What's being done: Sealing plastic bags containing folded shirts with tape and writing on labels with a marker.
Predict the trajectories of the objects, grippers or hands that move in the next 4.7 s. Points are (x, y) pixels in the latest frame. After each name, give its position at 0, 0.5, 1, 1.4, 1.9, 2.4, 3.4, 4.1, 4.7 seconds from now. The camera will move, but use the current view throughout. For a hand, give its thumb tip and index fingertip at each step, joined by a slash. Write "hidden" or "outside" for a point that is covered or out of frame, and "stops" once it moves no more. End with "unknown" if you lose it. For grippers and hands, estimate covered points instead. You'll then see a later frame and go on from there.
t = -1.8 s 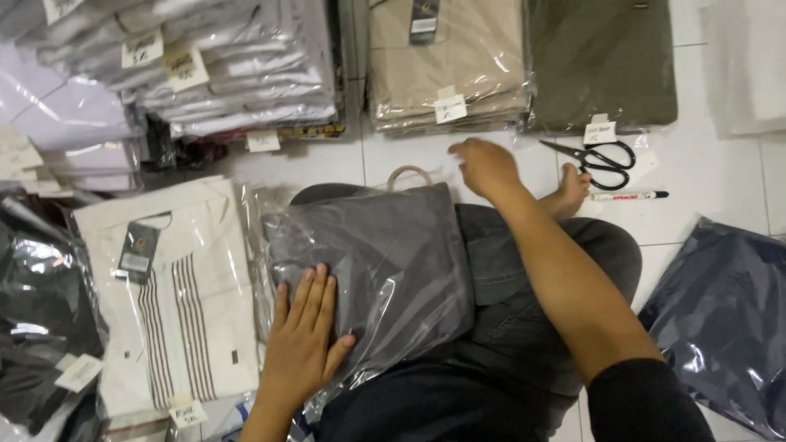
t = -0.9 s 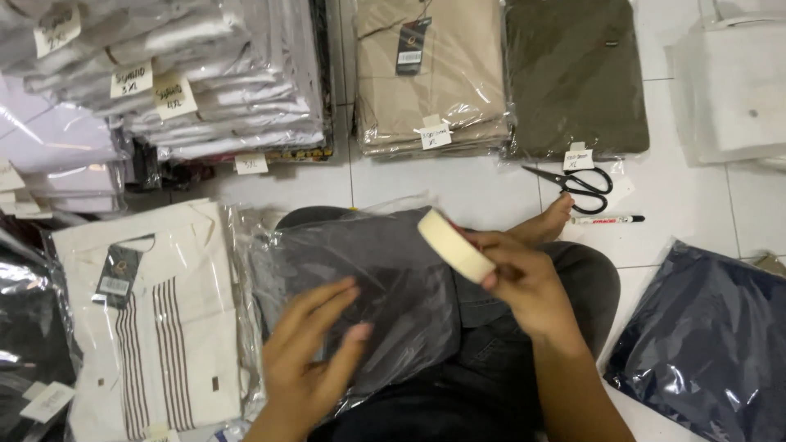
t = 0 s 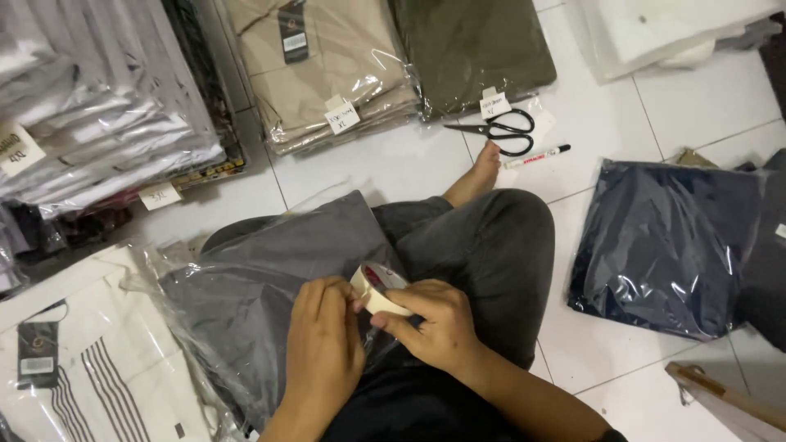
roll of masking tape: (382, 291) (410, 309) (408, 341) (405, 341) (403, 340) (402, 340) (407, 344) stops
small thread snips: hidden hidden hidden (562, 297) (438, 310) (421, 312) stops
left hand: (355, 309)/(358, 298) (404, 312)/(382, 297) (409, 314)/(401, 314) (404, 313)/(397, 313) (399, 315)/(394, 312) (397, 312)/(392, 312) (399, 314)/(395, 314) stops
right hand: (374, 322)/(387, 299) (429, 349)/(442, 286) (540, 314)/(549, 299) (586, 276)/(579, 277) (452, 307)/(437, 303) (430, 307)/(416, 306) (426, 307)/(424, 323) (422, 310)/(417, 322) (418, 310)/(412, 320)

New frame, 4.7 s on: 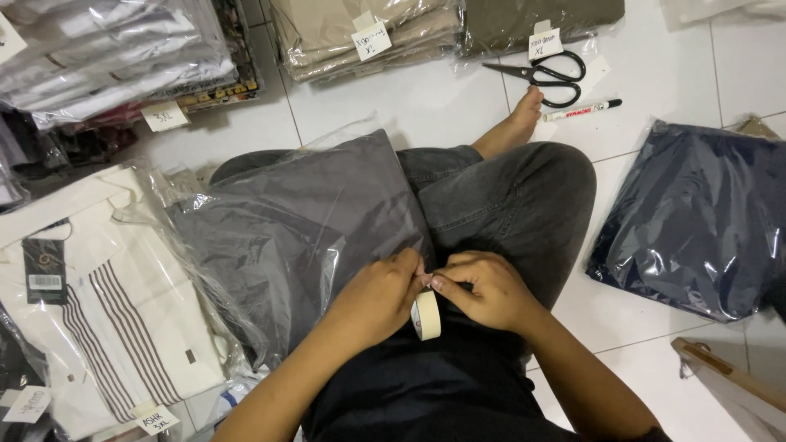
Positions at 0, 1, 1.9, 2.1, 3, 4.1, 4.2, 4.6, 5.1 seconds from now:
grey folded shirt in clear plastic bag: (301, 233) (301, 233) (276, 263) (278, 263) (262, 262) (265, 258) (272, 259) (289, 261) (293, 260)
roll of masking tape: (425, 314) (518, 244) hidden hidden hidden hidden hidden hidden hidden
small piece of masking tape: hidden (416, 292) (208, 267) (230, 275) hidden (259, 274) stops
left hand: (421, 279)/(416, 279) (404, 307)/(397, 295) (161, 324)/(169, 289) (150, 340)/(199, 292) (197, 325)/(138, 269) (186, 334)/(134, 281) (177, 329)/(122, 291) (240, 302)/(219, 277) (201, 284)/(211, 264)
right hand: (436, 278)/(429, 288) (534, 271)/(563, 273) (585, 185)/(599, 170) (530, 147)/(525, 137) (219, 279)/(229, 276) (246, 295)/(259, 257) (282, 266)/(299, 232) (362, 187)/(373, 153) (360, 206)/(378, 151)

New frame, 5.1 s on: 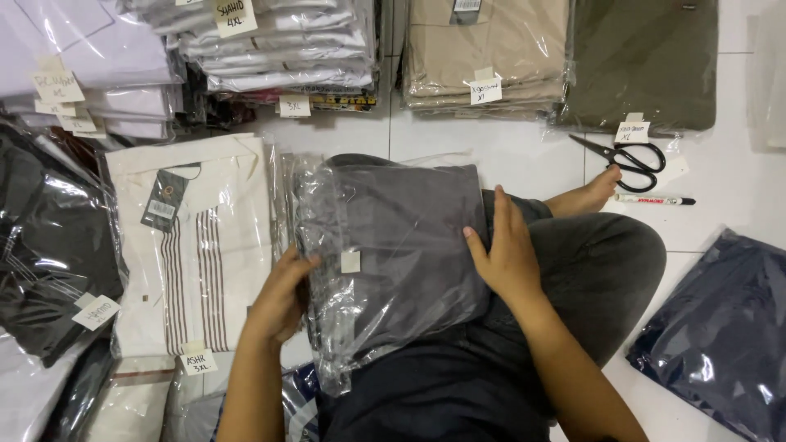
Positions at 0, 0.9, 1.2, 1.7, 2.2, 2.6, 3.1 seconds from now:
grey folded shirt in clear plastic bag: (393, 258) (488, 289) (437, 262) (424, 258) (377, 262) (388, 254) (389, 257)
left hand: (315, 254)/(316, 240) (344, 382)/(361, 258) (340, 245)/(327, 249) (354, 202)/(332, 195) (321, 234)/(297, 197) (352, 232)/(325, 185) (329, 239)/(308, 195)
right hand: (465, 228)/(496, 185) (640, 331)/(594, 214) (509, 177)/(524, 109) (502, 227)/(528, 191) (457, 235)/(486, 201) (425, 251)/(440, 203) (435, 256)/(454, 209)

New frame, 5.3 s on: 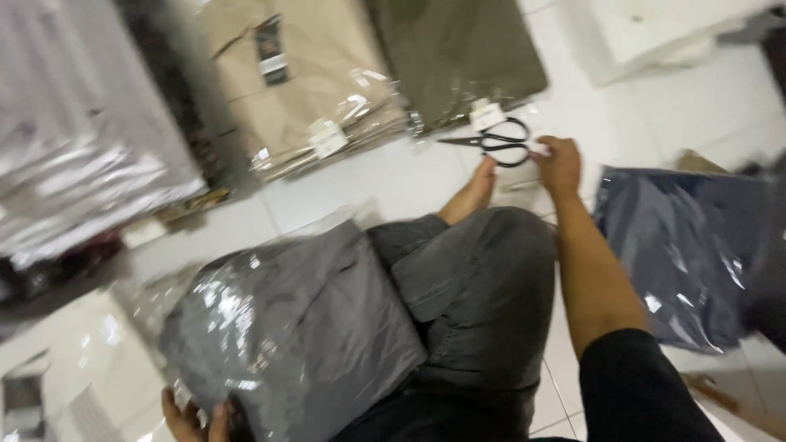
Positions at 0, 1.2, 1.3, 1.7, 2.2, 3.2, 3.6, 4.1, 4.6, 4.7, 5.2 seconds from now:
white paper label: (537, 147) (232, 376) (223, 372) (240, 365) (230, 363) stops
white permanent marker with black cap: (522, 187) (522, 187) (522, 187) (514, 171) (571, 152) (428, 294) (432, 301) (435, 302) (432, 303) (433, 303) (442, 315)
left hand: (213, 414)/(167, 394) (246, 372)/(224, 358) (242, 366)/(226, 354) (254, 378)/(221, 363) (217, 404)/(192, 395) (327, 352)/(318, 340) (336, 364)/(338, 359) (334, 359)/(326, 341) (343, 357)/(340, 368) (341, 357)/(344, 371) (360, 354)/(355, 396)
right hand: (534, 160)/(538, 144) (245, 357)/(215, 334) (231, 357)/(206, 337) (460, 173)/(457, 158) (576, 172)/(577, 165) (359, 301)/(350, 332) (356, 320)/(361, 348) (401, 282)/(396, 327) (383, 288)/(394, 327) (381, 294)/(396, 328) (386, 316)/(407, 335)

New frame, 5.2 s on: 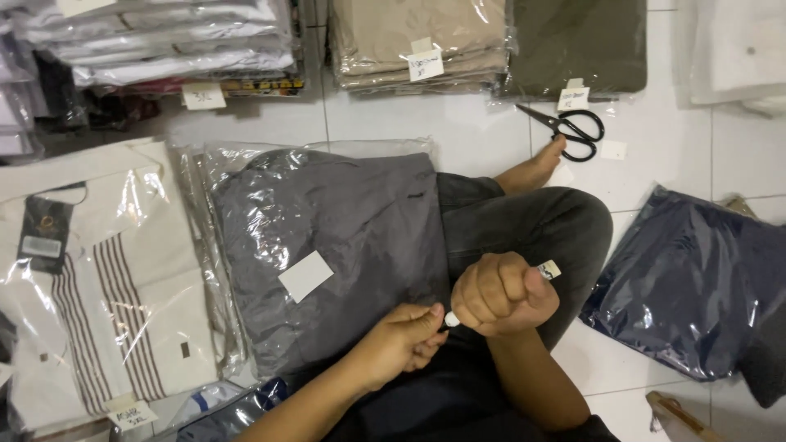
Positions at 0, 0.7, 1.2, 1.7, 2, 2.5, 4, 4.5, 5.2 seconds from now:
white permanent marker with black cap: (499, 296) (437, 299) (424, 298) (429, 292) (432, 289) (436, 283) (377, 271) stops
left hand: (438, 306)/(427, 344) (430, 305)/(429, 282) (418, 295)/(426, 280) (442, 326)/(463, 329) (456, 338)/(467, 333) (323, 319)/(292, 277) (351, 323)/(335, 278) stops
right hand: (533, 276)/(526, 302) (452, 285)/(420, 293) (438, 284)/(424, 308) (462, 335)/(439, 332) (439, 344)/(447, 335) (503, 225)/(421, 228) (346, 260)/(360, 260) stops

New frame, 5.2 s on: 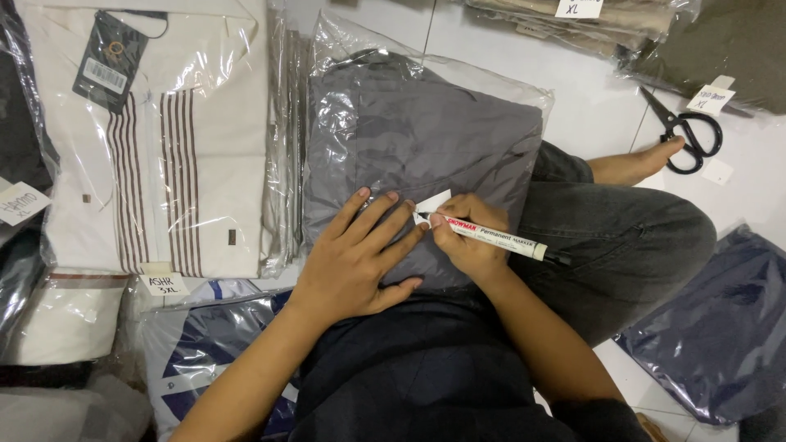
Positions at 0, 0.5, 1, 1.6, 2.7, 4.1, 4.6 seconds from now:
white permanent marker with black cap: (494, 237) (514, 244) (499, 241) (513, 240) (506, 236) (514, 237) (514, 234)
left hand: (426, 277)/(422, 228) (430, 279)/(429, 226) (431, 278)/(430, 225) (435, 279)/(440, 226) stops
right hand: (431, 214)/(444, 221) (449, 217)/(460, 220) (438, 214)/(452, 225) (451, 216)/(460, 218) (448, 211)/(457, 218) (456, 210)/(470, 224) (462, 208)/(472, 220)

